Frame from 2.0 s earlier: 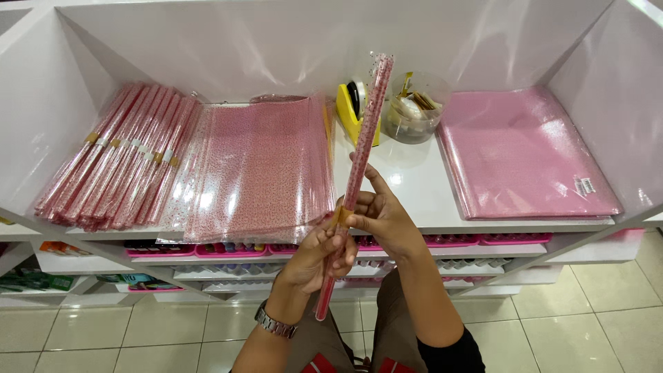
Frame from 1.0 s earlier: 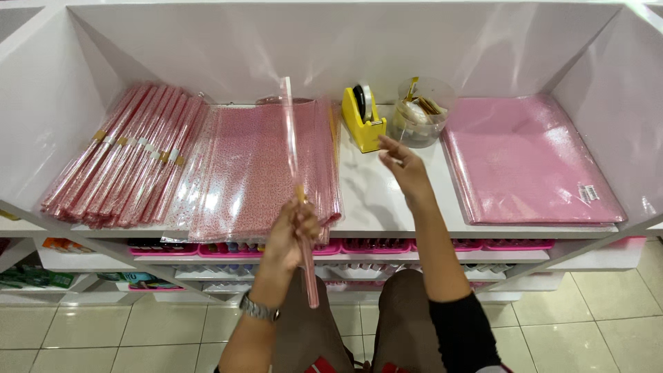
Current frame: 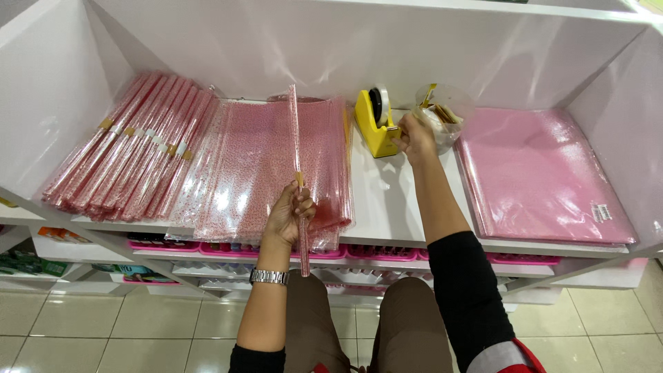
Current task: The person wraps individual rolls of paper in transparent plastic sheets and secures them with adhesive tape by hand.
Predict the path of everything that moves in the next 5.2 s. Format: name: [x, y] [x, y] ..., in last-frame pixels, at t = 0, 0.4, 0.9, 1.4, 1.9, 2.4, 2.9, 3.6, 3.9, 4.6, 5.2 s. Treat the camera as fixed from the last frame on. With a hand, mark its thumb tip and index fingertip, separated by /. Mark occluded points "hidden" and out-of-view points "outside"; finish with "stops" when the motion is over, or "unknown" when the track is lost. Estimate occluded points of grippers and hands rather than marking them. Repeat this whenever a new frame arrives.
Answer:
pink wrapping roll with gold band: [298, 179] [298, 181] [314, 189] [364, 238] [368, 242] [372, 247] [379, 259] [213, 155] [121, 130] [133, 132] [133, 132]
small piece of clear tape: [395, 127] [393, 134] [389, 194] [371, 248] hidden hidden hidden hidden hidden hidden hidden
left hand: [297, 179]/[300, 188] [298, 182]/[299, 186] [312, 199]/[309, 202] [358, 250]/[354, 249] [363, 258]/[360, 257] [366, 265]/[361, 269] [367, 263]/[363, 269] [208, 204]/[202, 198] [132, 150]/[124, 139] [236, 189]/[229, 167] [271, 211]/[270, 209]
right hand: [397, 120]/[399, 123] [392, 134]/[397, 146] [385, 195]/[390, 190] [374, 252]/[406, 205] [369, 254]/[405, 207] [369, 261]/[409, 214] [379, 273]/[426, 212] [393, 210]/[416, 182] [391, 211]/[401, 186] stops

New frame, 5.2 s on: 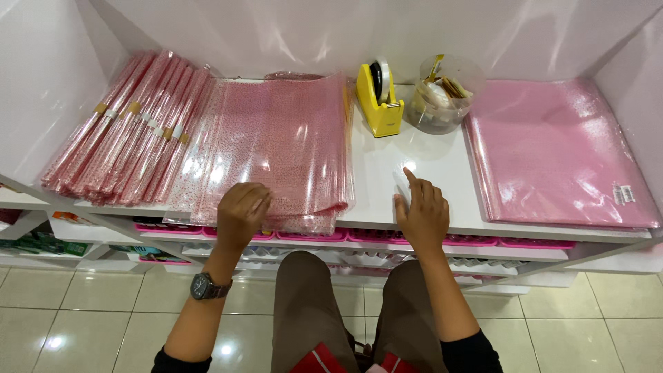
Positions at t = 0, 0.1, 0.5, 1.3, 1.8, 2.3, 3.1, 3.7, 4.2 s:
clear red-speckled plastic sheet: [278, 147] [278, 147] [278, 147] [294, 146] [420, 135] [340, 177] [322, 212] [323, 161] [314, 174]
left hand: [270, 196]/[268, 194] [267, 189]/[262, 192] [289, 191]/[280, 211] [326, 205]/[327, 189] [326, 208]/[324, 181] [300, 255]/[289, 224] [324, 264]/[313, 252] [327, 275]/[317, 266] [323, 274]/[304, 255]
right hand: [399, 196]/[407, 173] [400, 194]/[406, 174] [365, 156]/[370, 142] [369, 135]/[362, 121] [494, 78]/[463, 49] [411, 110]/[376, 96] [351, 276]/[327, 286] [338, 59]/[330, 41] [394, 282]/[361, 254]

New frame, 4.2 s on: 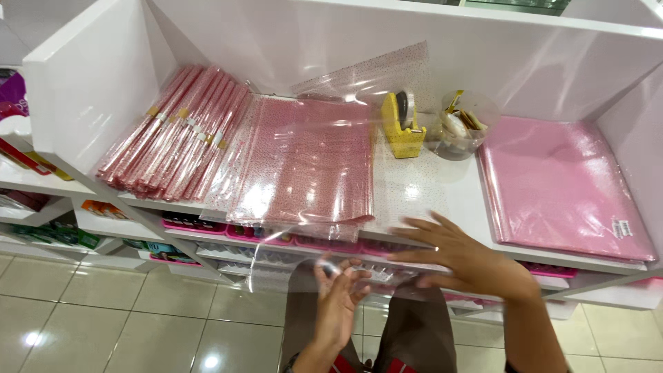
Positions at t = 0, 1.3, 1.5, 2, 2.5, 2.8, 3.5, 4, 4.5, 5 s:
clear red-speckled plastic sheet: [347, 181] [357, 166] [356, 166] [357, 164] [353, 162] [349, 160] [354, 172] [357, 186] [358, 202] [357, 211]
left hand: [348, 272]/[329, 255] [273, 247]/[272, 247] [273, 247]/[274, 247] [275, 244]/[276, 238] [324, 230]/[329, 223] [332, 220]/[333, 220] [335, 219]/[340, 218] [340, 229]/[338, 223] [341, 241]/[334, 232] [342, 223]/[342, 221]
right hand: [415, 282]/[388, 253] [414, 256]/[437, 215] [405, 254]/[403, 231] [408, 223]/[410, 224] [400, 239]/[393, 226] [392, 229]/[390, 220] [396, 225]/[389, 210] [394, 219]/[388, 208] [392, 220]/[388, 214] [391, 234]/[385, 218]

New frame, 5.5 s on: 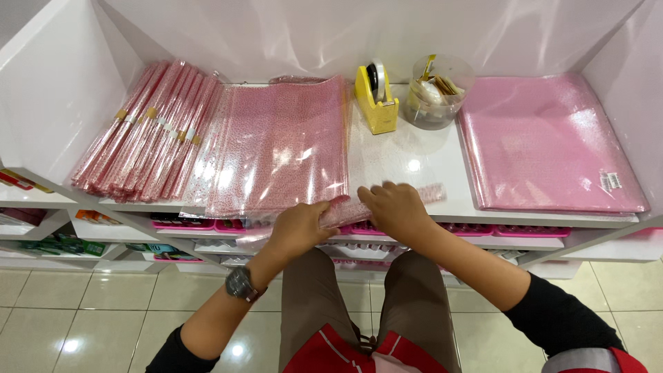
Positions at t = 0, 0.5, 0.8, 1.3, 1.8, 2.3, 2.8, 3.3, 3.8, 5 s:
clear red-speckled plastic sheet: [340, 208] [336, 206] [334, 210] [333, 214] [342, 215] [343, 215] [344, 204] [343, 213] [350, 213] [340, 229]
left hand: [333, 230]/[327, 215] [327, 222]/[318, 215] [323, 221]/[318, 215] [324, 217]/[323, 217] [327, 228]/[323, 217] [334, 228]/[337, 209] [194, 165]/[214, 142] [347, 228]/[343, 195] [341, 223]/[335, 215] [346, 226]/[352, 223]
right hand: [374, 215]/[368, 201] [379, 209]/[368, 192] [374, 222]/[370, 202] [378, 224]/[368, 202] [381, 216]/[375, 203] [380, 220]/[371, 203] [389, 216]/[383, 197] [380, 224]/[376, 208] [380, 214]/[379, 201] [383, 249]/[374, 223]

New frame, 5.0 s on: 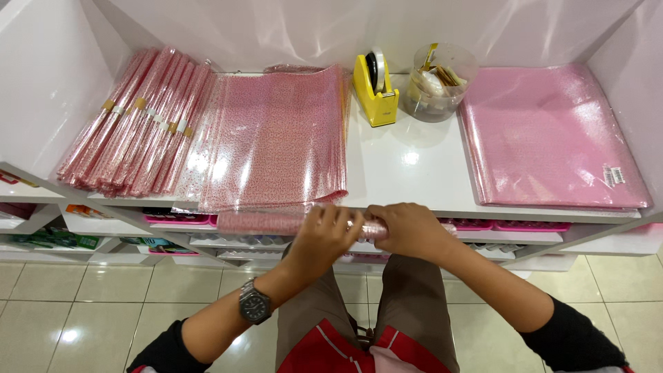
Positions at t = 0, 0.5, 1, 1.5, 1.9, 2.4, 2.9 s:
clear red-speckled plastic sheet: [337, 225] [335, 259] [227, 264] [254, 254] [253, 244] [256, 225] [229, 236]
left hand: [342, 222]/[349, 218] [335, 256]/[344, 246] [200, 254]/[206, 249] [247, 245]/[249, 247] [271, 231]/[274, 242] [262, 222]/[268, 231] [254, 245]/[259, 257]
right hand: [380, 245]/[371, 218] [378, 276]/[366, 241] [379, 294]/[364, 288] [355, 339]/[324, 312] [370, 293]/[354, 261] [353, 344]/[322, 298] [364, 332]/[368, 309]

